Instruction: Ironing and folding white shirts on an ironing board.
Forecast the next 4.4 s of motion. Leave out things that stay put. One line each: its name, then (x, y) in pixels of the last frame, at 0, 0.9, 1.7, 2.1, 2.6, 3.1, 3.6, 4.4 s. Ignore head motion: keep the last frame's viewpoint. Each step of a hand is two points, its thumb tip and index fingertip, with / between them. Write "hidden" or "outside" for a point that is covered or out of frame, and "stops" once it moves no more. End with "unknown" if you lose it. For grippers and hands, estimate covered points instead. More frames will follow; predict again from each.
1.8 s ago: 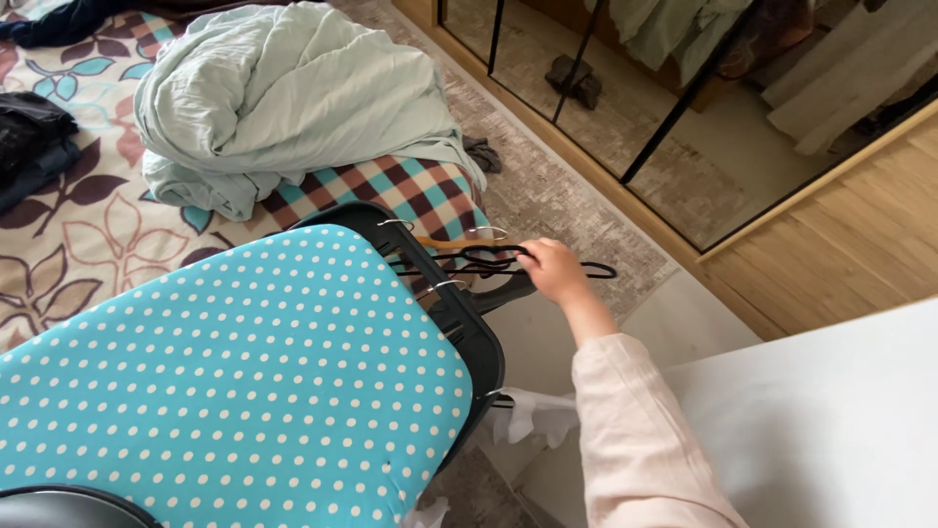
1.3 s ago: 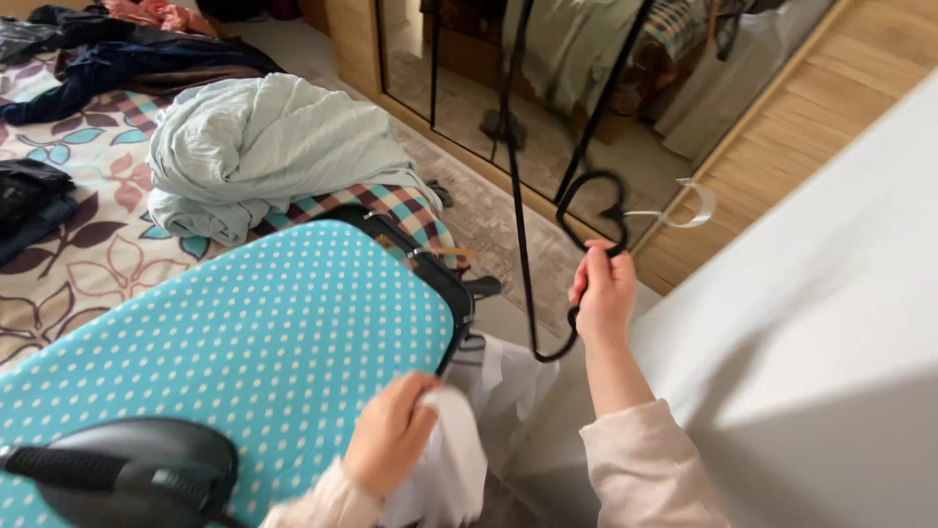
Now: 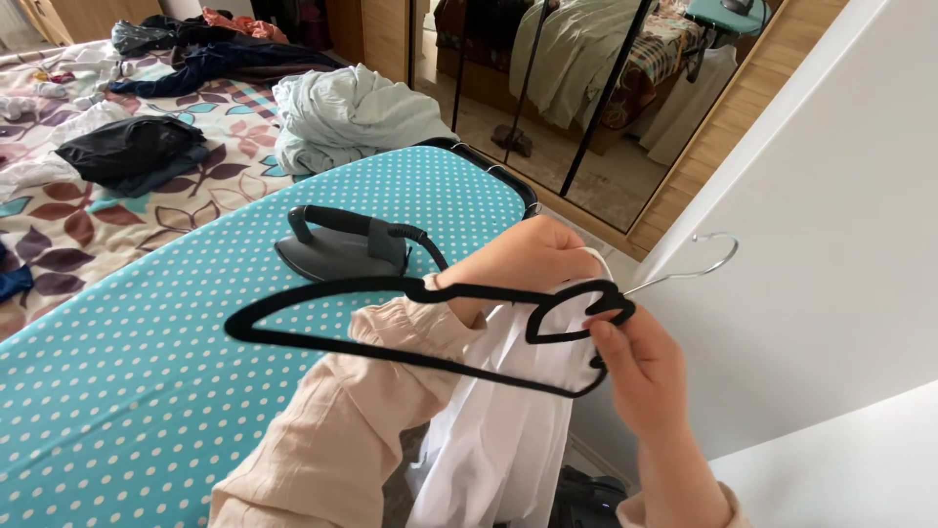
black hanger with heart shape: (476, 334) (690, 355) (643, 314) (623, 345) (630, 271) (585, 248) (614, 238) (689, 327)
white button-up collared shirt: (498, 425) (592, 411) (598, 379) (577, 358) (591, 349) (570, 334) (583, 335) (633, 375)
left hand: (593, 268)/(581, 290) (496, 301)/(488, 302) (590, 293)/(577, 257) (575, 295)/(526, 280) (586, 260)/(533, 250) (539, 230)/(497, 226) (568, 218)/(520, 217) (635, 307)/(605, 288)
right hand: (604, 325)/(591, 326) (738, 333)/(768, 344) (699, 312)/(704, 312) (742, 318)/(776, 297) (734, 344)/(755, 322) (732, 354)/(740, 322) (805, 345)/(809, 336) (784, 234)/(739, 264)

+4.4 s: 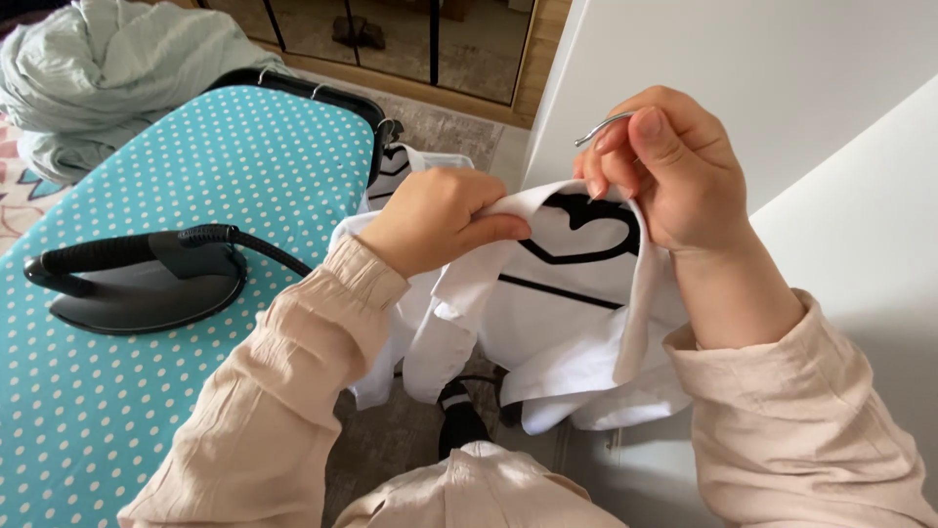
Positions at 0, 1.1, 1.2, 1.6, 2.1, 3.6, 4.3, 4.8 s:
black hanger with heart shape: (579, 249) (491, 229) (490, 231) (495, 224) (431, 235) hidden hidden hidden
white button-up collared shirt: (535, 315) (487, 299) (490, 299) (496, 300) (474, 293) (468, 308) stops
left hand: (524, 233)/(490, 216) (431, 254)/(434, 227) (427, 248)/(431, 219) (426, 245)/(433, 230) (404, 223)/(406, 211) (364, 206)/(339, 167) outside outside
right hand: (655, 118)/(616, 163) (510, 175)/(495, 195) (507, 172)/(493, 192) (502, 174)/(496, 197) (419, 201)/(430, 220) (349, 165)/(347, 147) outside outside

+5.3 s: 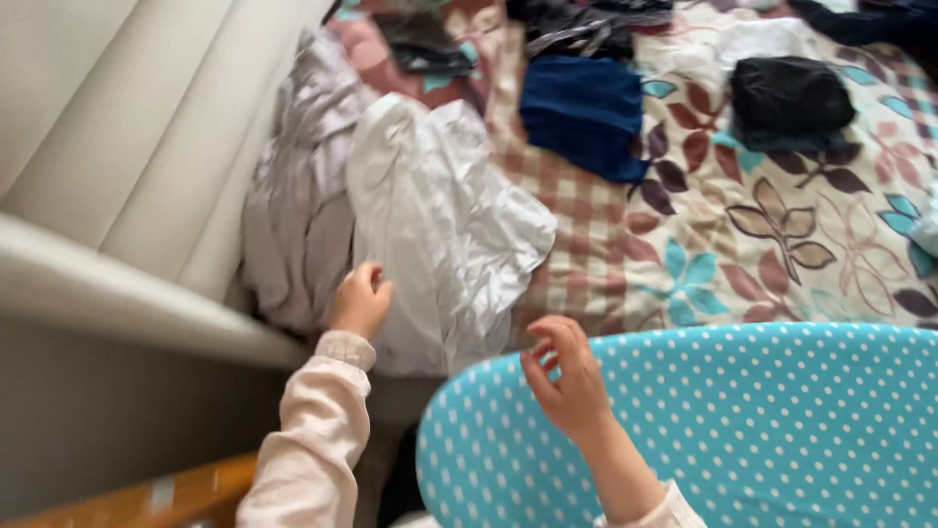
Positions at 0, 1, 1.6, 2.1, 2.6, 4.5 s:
white T-shirt: (462, 235) (523, 415) (680, 430) (718, 477) outside (673, 496)
left hand: (391, 281)/(381, 266) outside (539, 425)/(526, 367) outside outside/(750, 502) outside
right hand: (524, 351)/(531, 322) (604, 414)/(594, 400) outside outside outside (516, 506)/(531, 480)

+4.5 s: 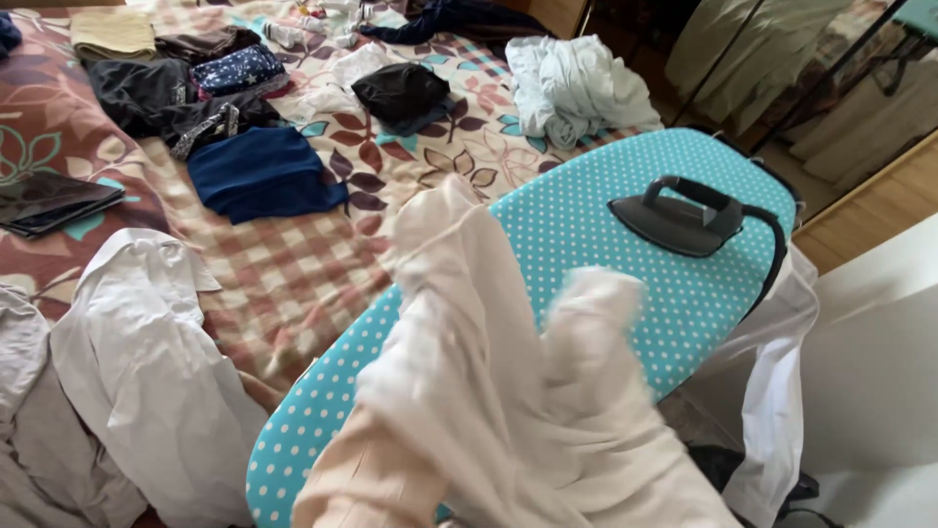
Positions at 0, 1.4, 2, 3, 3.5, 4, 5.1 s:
white T-shirt: (520, 389) (562, 284) (526, 344) (564, 352) (435, 109) (523, 287) (524, 328)
left hand: (506, 463)/(518, 435) (427, 281)/(429, 258) (444, 498)/(456, 482) outside/(262, 524) unknown

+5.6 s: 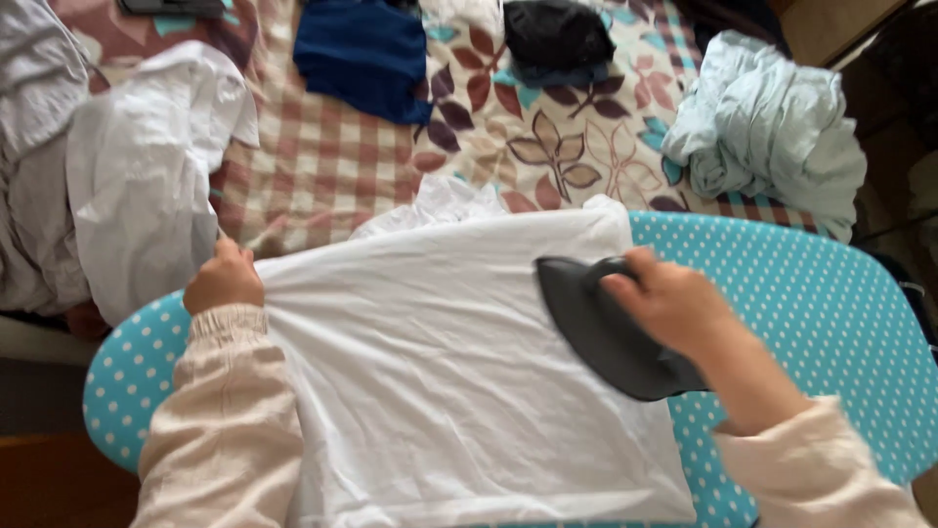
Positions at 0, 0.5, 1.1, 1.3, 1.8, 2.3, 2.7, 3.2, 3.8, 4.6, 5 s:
white T-shirt: (469, 367) (427, 344) (423, 306) (423, 306) (414, 348) (408, 362) (428, 355) (452, 351) (415, 352) (399, 348) (371, 366)
black steam iron: (616, 329) (519, 263) (389, 375) (450, 295) (310, 309) (409, 283) (556, 291) (649, 498) (677, 401) (475, 390) (365, 375)
left hand: (250, 255)/(231, 257) (256, 280)/(245, 276) (235, 340)/(216, 337) (249, 393)/(208, 375) (231, 457)/(197, 438) (211, 478)/(205, 449) (223, 453)/(213, 430) (395, 398)/(401, 385) (207, 257)/(175, 264) (184, 379)/(158, 381) (147, 438)/(120, 441)
right hand: (613, 284)/(631, 267) (497, 222)/(512, 203) (377, 375)/(396, 347) (431, 260)/(451, 248) (268, 276)/(290, 256) (370, 231)/(389, 216) (532, 235)/(546, 221) (614, 501)/(625, 454) (668, 368)/(694, 334) (490, 351)/(509, 323) (373, 331)/(399, 310)

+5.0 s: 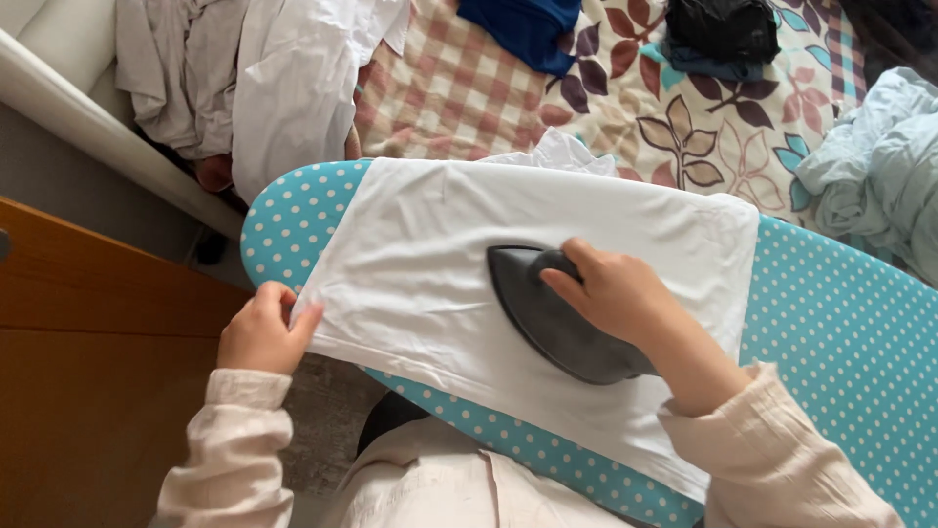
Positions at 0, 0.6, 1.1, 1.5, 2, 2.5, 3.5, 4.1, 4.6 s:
white T-shirt: (506, 308) (530, 295) (539, 278) (539, 278) (539, 278) (539, 278) (610, 378) (623, 358) (623, 358)
black steam iron: (564, 312) (473, 311) (367, 297) (500, 340) (630, 436) (773, 502) (781, 453) (770, 321) outside
left hand: (314, 304)/(291, 300) (284, 326)/(283, 318) (266, 335)/(264, 325) (221, 301)/(216, 293) (480, 247)/(476, 233) (512, 246)/(510, 231) (771, 259)/(774, 262) (694, 227)/(704, 219) (676, 305)/(689, 287)
right hand: (547, 277)/(572, 265) (443, 290)/(471, 276) (323, 262)/(348, 240) (471, 317)/(496, 299) (624, 430)/(648, 413) (773, 480)/(793, 469) (813, 400)/(826, 419) (827, 260)/(833, 269) (768, 480)/(789, 479)

